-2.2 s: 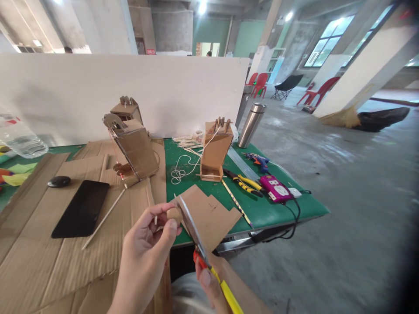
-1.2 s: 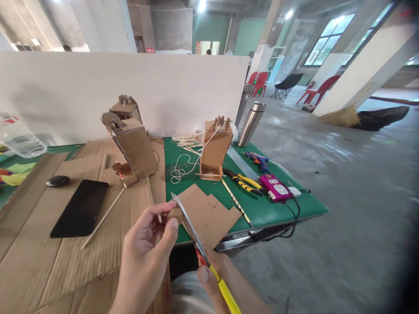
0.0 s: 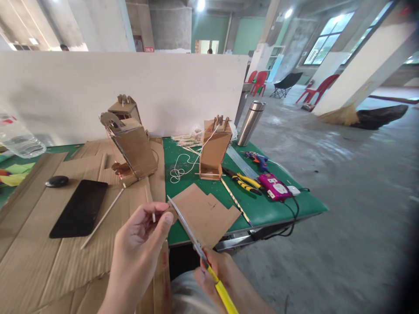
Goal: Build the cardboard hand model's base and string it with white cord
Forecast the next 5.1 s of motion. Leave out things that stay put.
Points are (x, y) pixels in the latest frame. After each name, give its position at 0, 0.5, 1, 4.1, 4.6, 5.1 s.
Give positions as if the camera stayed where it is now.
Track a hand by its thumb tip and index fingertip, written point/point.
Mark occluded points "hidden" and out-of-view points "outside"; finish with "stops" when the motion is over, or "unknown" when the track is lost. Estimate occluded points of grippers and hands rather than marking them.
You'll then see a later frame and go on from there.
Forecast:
short wooden peg: (154, 216) (153, 214) (153, 218) (164, 214) (163, 213) (160, 208)
left hand: (172, 213)/(166, 210) (173, 210)/(168, 206) (173, 215)/(165, 210) (183, 212)/(177, 212) (181, 211)/(175, 212) (179, 214)/(171, 209)

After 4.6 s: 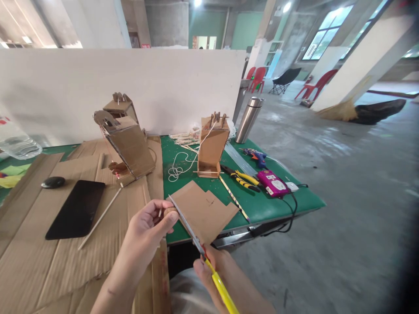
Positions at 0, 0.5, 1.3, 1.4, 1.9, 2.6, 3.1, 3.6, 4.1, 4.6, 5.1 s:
red and yellow handled scissors: (203, 254) (203, 254) (221, 217) (217, 212) (211, 210) stops
small cardboard disc: (170, 214) (168, 213) (167, 198) (166, 197) (166, 191) stops
notched flat cardboard piece: (203, 211) (203, 211) (195, 214) (196, 214) (196, 218) stops
left hand: (177, 210)/(172, 211) (176, 213)/(168, 209) (162, 194)/(169, 194) (165, 191)/(171, 193) (170, 199)/(174, 202) (173, 205)/(170, 209) (184, 219)/(181, 224) (186, 225)/(188, 230) (183, 222)/(189, 227) (183, 218)/(187, 224) (183, 219)/(188, 224)
right hand: (195, 260)/(199, 267) (192, 262)/(202, 273) (220, 225)/(231, 226) (218, 222)/(228, 220) (223, 217)/(224, 211) (215, 181)/(214, 184) (220, 180)/(219, 182) (226, 183)/(221, 180) (227, 178)/(225, 182) (219, 188)/(216, 191) (217, 188)/(219, 191)

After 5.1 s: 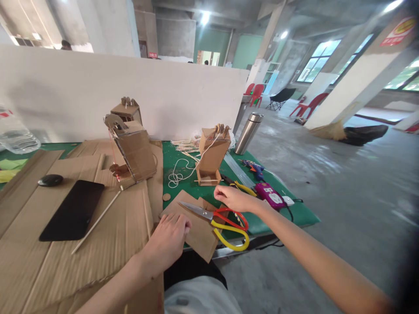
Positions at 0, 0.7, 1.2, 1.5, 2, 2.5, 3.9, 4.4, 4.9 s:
short wooden peg: hidden hidden hidden hidden hidden (180, 213) (178, 223) (176, 228) hidden
left hand: (184, 226)/(188, 233) (197, 208)/(199, 208) (196, 209)/(196, 213) (193, 210)/(193, 215) (186, 215)/(187, 220) (191, 211)/(190, 217) (188, 210)/(193, 210) (189, 216)/(196, 209) (187, 222)/(195, 219)
right hand: (218, 197)/(219, 201) (200, 207)/(200, 211) (198, 205)/(201, 211) (199, 208)/(201, 213) (205, 225)/(198, 222) (197, 210)/(199, 218) (192, 207)/(191, 210) (195, 211)/(195, 212) (197, 216)/(193, 218)

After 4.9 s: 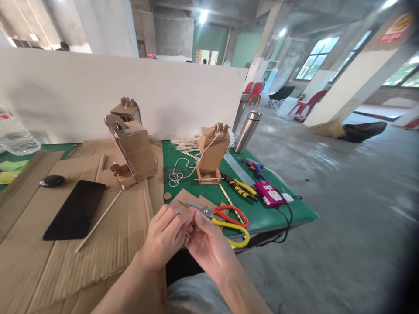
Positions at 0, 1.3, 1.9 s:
left hand: (188, 219)/(196, 216) (203, 228)/(208, 223) (210, 268)/(216, 259)
right hand: (197, 213)/(194, 215) (207, 223)/(204, 223) (211, 263)/(212, 261)

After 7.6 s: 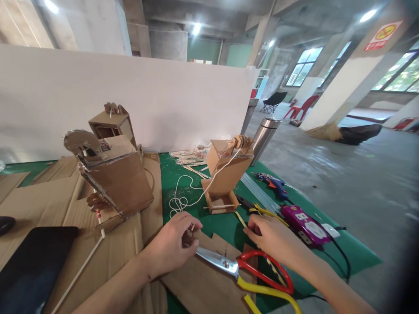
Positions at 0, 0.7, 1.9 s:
small cardboard disc: (195, 234) (204, 267) (204, 274)
yellow and black pencil: (257, 244) (261, 208) (259, 237)
left hand: (191, 241)/(201, 232) (206, 292)/(208, 265) (196, 257)/(207, 256)
right hand: (247, 229)/(252, 234) (258, 192)/(260, 197) (275, 289)/(258, 274)

